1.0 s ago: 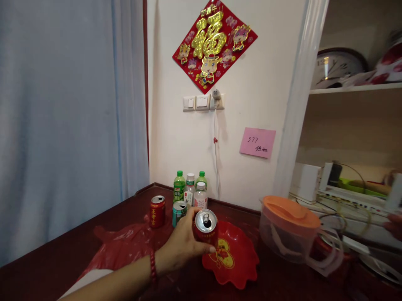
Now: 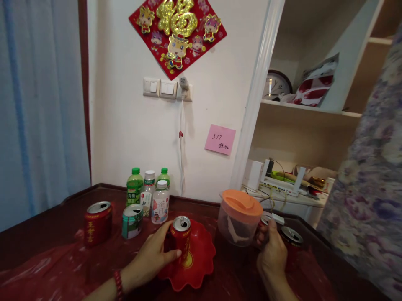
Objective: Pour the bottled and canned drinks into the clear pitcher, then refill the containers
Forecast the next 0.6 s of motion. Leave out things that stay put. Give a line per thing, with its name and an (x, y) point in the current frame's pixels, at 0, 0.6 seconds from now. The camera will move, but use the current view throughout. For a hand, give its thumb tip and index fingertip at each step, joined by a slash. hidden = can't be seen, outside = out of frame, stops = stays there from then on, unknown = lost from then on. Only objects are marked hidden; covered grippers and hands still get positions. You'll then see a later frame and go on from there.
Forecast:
right hand: (270, 220)/(261, 227) (271, 218)/(269, 232)

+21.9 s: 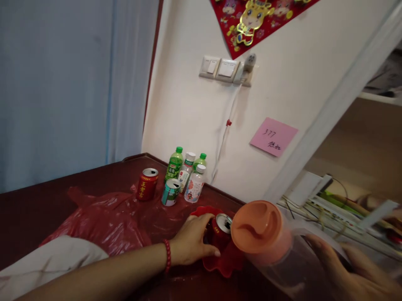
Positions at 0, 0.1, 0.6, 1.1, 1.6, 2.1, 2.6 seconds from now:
red drink can: (219, 232) (219, 233) (219, 230) (216, 227) (216, 226) (215, 224) (217, 226)
clear pitcher with orange lid: (281, 253) (280, 254) (276, 239) (273, 224) (267, 221) (269, 218) (271, 220)
left hand: (221, 261)/(217, 221) (220, 258)/(217, 220) (220, 246)/(220, 216) (217, 239)/(216, 212) (216, 237)/(215, 211) (215, 234)/(214, 208) (222, 240)/(219, 210)
right hand: (307, 235)/(316, 249) (308, 234)/(314, 250) (324, 225)/(313, 248) (324, 232)/(304, 236) (311, 232)/(294, 235) (311, 234)/(294, 238) (314, 234)/(304, 233)

